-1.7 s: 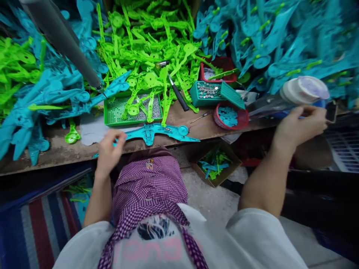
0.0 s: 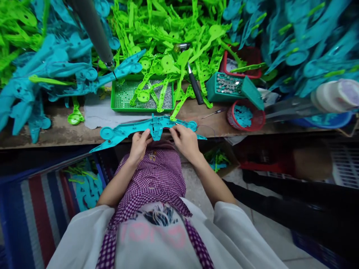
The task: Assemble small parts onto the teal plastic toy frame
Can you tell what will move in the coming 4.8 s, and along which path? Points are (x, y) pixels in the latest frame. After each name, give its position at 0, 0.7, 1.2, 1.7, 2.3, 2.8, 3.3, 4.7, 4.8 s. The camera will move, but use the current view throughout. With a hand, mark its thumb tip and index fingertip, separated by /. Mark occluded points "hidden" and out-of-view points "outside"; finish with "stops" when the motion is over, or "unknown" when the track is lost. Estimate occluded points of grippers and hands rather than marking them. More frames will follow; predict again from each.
teal plastic bow-shaped toy frame: (157, 126) (156, 128) (155, 127) (156, 128) (147, 128) (147, 127) (147, 127) (133, 124) (133, 124)
thin purple string: (210, 129) (210, 129) (210, 129) (210, 129) hidden hidden (136, 120) (110, 115) (112, 115)
left hand: (151, 128)/(152, 130) (152, 132)/(153, 133) (154, 135)/(150, 135) (154, 135)/(151, 133) (135, 134)/(135, 128) (141, 126)/(140, 128) (129, 121)/(129, 124) (88, 114)/(91, 119) (89, 113)/(91, 118)
right hand: (171, 130)/(171, 133) (163, 132)/(165, 134) (160, 129)/(162, 133) (164, 132)/(165, 135) (153, 130)/(155, 132) (152, 127)/(153, 124) (152, 127)/(155, 127) (181, 136)/(181, 120) (184, 136)/(182, 124)

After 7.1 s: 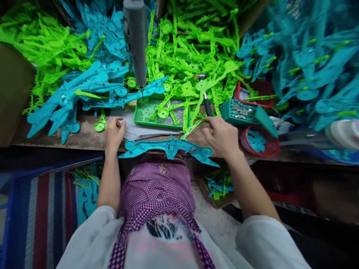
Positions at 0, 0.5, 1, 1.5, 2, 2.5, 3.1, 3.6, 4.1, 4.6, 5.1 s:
teal plastic bow-shaped toy frame: (171, 147) (171, 147) (167, 139) (168, 139) (168, 139) (168, 139) (166, 141) (168, 141) (166, 142) (166, 141) (170, 140)
green plastic lever with round hub: hidden hidden hidden hidden hidden (41, 83) (82, 117) (95, 126) stops
green plastic lever with round hub: hidden hidden hidden hidden hidden hidden (85, 93) (85, 87) (85, 83) (118, 145) (131, 135)
thin purple string: (154, 136) (148, 130) (128, 135) (122, 135) (122, 135) (122, 135) hidden hidden hidden hidden hidden
left hand: (125, 122)/(123, 121) (124, 123)/(123, 122) (114, 138)/(116, 137) (70, 104)/(69, 104) (74, 69)/(73, 69) (43, 107)/(38, 103) (77, 144)/(75, 142) (85, 133)/(84, 130) (87, 88)/(83, 87) (121, 167)/(119, 162) (120, 146)/(119, 135)
right hand: (208, 129)/(205, 122) (232, 126)/(227, 121) (165, 149)/(161, 138) (156, 158)/(149, 152) (164, 161)/(158, 158) (137, 152)/(132, 150) (125, 138)/(121, 137) (128, 147)/(125, 139) (135, 158)/(129, 155) (135, 159)/(129, 148) (141, 146)/(134, 141)

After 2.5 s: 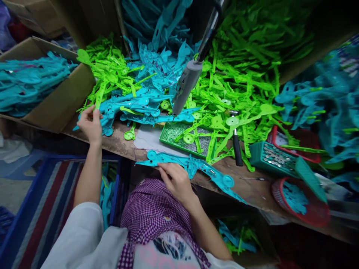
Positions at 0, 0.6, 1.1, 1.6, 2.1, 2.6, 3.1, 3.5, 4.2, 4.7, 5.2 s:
green plastic lever with round hub: (101, 93) (118, 124) (125, 133) stops
green plastic lever with round hub: hidden (128, 106) (129, 101) (130, 99) (144, 157) (156, 151) (156, 147) (150, 145) (154, 145) stops
thin purple string: (149, 149) hidden hidden hidden hidden hidden hidden hidden hidden hidden (178, 156)
left hand: (96, 111)/(94, 108) (109, 145)/(106, 143) (116, 138)/(115, 134) (131, 103)/(127, 101) (140, 178)/(139, 173) (143, 157)/(144, 148) (147, 167)/(150, 166) (144, 163)/(142, 155) (147, 165)/(146, 158) (173, 169)/(173, 169) (171, 154)/(170, 154)
right hand: (160, 170)/(156, 166) (153, 154)/(149, 151) (151, 161)/(149, 153) (157, 174)/(152, 169) (155, 175)/(153, 163) (162, 163)/(156, 156) (158, 161)/(157, 151) (152, 158)/(151, 150) (163, 164)/(162, 156) (191, 171)/(189, 164) (184, 164)/(184, 162)

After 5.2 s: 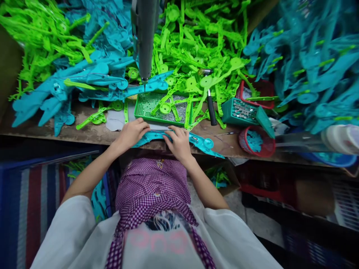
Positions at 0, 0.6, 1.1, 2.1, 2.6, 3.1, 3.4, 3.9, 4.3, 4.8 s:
green plastic lever with round hub: (126, 114) (126, 114) (126, 114) (126, 114) (126, 114) (126, 114) (121, 127) (124, 134) (123, 131) (122, 136)
thin purple string: (157, 130) (156, 131) (145, 131) (142, 146) (139, 158) (140, 157) (144, 145) (128, 124) (118, 122) (121, 123)
left hand: (149, 129)/(149, 129) (148, 134)/(154, 136) (119, 136)/(122, 134) (128, 153)/(131, 151) (136, 160)/(141, 161) (139, 162)/(140, 163) (131, 145)/(135, 137) (130, 141)/(132, 132) (109, 119)/(112, 112) (123, 136)/(126, 131)
right hand: (164, 136)/(164, 134) (161, 132)/(163, 137) (161, 133)/(165, 136) (153, 143)/(153, 144) (134, 163)/(137, 152) (138, 162)/(142, 162) (144, 146)/(146, 147) (129, 127)/(131, 129) (127, 127)/(128, 128) (121, 122)/(124, 125)

